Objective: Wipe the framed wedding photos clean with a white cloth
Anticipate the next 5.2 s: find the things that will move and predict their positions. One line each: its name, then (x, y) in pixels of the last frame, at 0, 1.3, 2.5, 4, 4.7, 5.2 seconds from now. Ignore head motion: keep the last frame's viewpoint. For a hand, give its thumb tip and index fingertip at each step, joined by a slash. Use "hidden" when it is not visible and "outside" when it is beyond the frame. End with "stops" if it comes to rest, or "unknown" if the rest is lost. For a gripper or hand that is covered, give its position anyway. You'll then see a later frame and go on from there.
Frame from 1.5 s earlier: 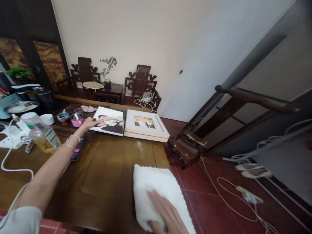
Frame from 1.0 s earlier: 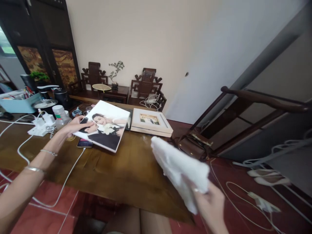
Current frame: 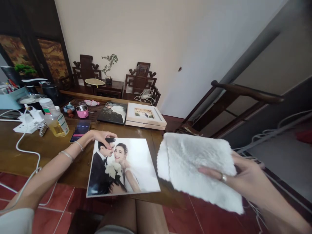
white cloth: (199, 166) (153, 154) (152, 152) (148, 142) (147, 142) (152, 183)
white wedding portrait of bride and groom: (123, 166) (128, 159) stops
right hand: (201, 166)/(205, 165) (153, 168)/(141, 163) (152, 163)/(139, 157) (146, 151)/(138, 144) (144, 152)/(136, 146) (158, 212)/(140, 205)

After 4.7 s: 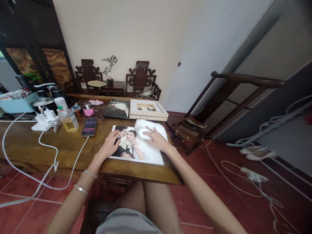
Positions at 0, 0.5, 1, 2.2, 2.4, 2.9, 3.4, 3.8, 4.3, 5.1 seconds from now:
white cloth: (151, 131) (157, 164) (151, 131) (150, 152) (148, 133) (148, 157) (145, 132) (157, 153) (135, 148) (135, 149)
right hand: (149, 140)/(141, 136) (165, 187)/(148, 183) (149, 139)/(141, 135) (156, 171)/(142, 168) (147, 144)/(138, 139) (155, 177)/(140, 174) (141, 141)/(134, 136) (161, 170)/(148, 164) (133, 164)/(122, 158) (133, 166)/(122, 160)

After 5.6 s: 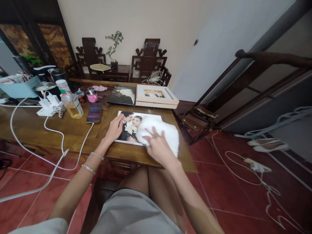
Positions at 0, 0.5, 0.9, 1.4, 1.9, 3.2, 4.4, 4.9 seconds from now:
white cloth: (158, 135) (161, 134) (133, 111) (162, 117) (162, 130) (159, 124) (162, 144) (157, 120)
left hand: (121, 120)/(125, 116) (123, 123)/(127, 119) (126, 124)/(128, 120) (125, 124)/(126, 118) (125, 124)/(127, 119) (122, 123)/(126, 118) stops
right hand: (150, 146)/(141, 138) (159, 147)/(148, 140) (127, 115)/(122, 117) (159, 120)/(154, 117) (168, 144)/(158, 139) (159, 134)/(149, 131) (171, 163)/(156, 161) (156, 128)/(147, 126)

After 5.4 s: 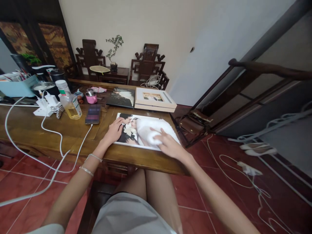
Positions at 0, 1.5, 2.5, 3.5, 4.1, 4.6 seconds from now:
white cloth: (156, 132) (158, 151) (150, 126) (152, 118) (163, 128) (165, 139)
right hand: (162, 145)/(150, 143) (165, 172)/(149, 171) (151, 137)/(142, 136) (146, 124)/(140, 121) (166, 138)/(156, 135) (166, 153)/(155, 149)

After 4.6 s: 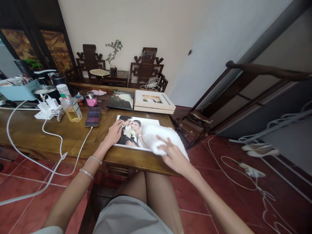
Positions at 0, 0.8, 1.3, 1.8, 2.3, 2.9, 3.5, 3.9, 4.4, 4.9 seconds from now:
white cloth: (164, 140) (143, 142) (149, 128) (151, 135) (129, 117) (164, 140) (157, 120) (164, 152) (152, 123) (148, 129)
right hand: (165, 155)/(154, 151) (142, 159)/(129, 155) (140, 136)/(134, 132) (154, 146)/(142, 145) (126, 122)/(121, 123) (167, 154)/(155, 151) (157, 125)/(149, 124) (169, 171)/(155, 170) (148, 132)/(141, 129) (145, 140)/(136, 135)

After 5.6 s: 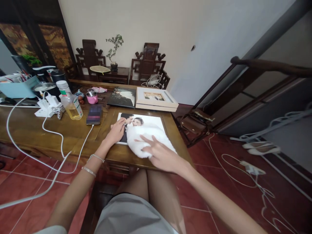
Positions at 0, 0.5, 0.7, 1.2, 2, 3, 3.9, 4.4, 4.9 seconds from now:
white cloth: (149, 141) (149, 143) (148, 144) (150, 122) (151, 120) (163, 147) (166, 150) (160, 120) (165, 139)

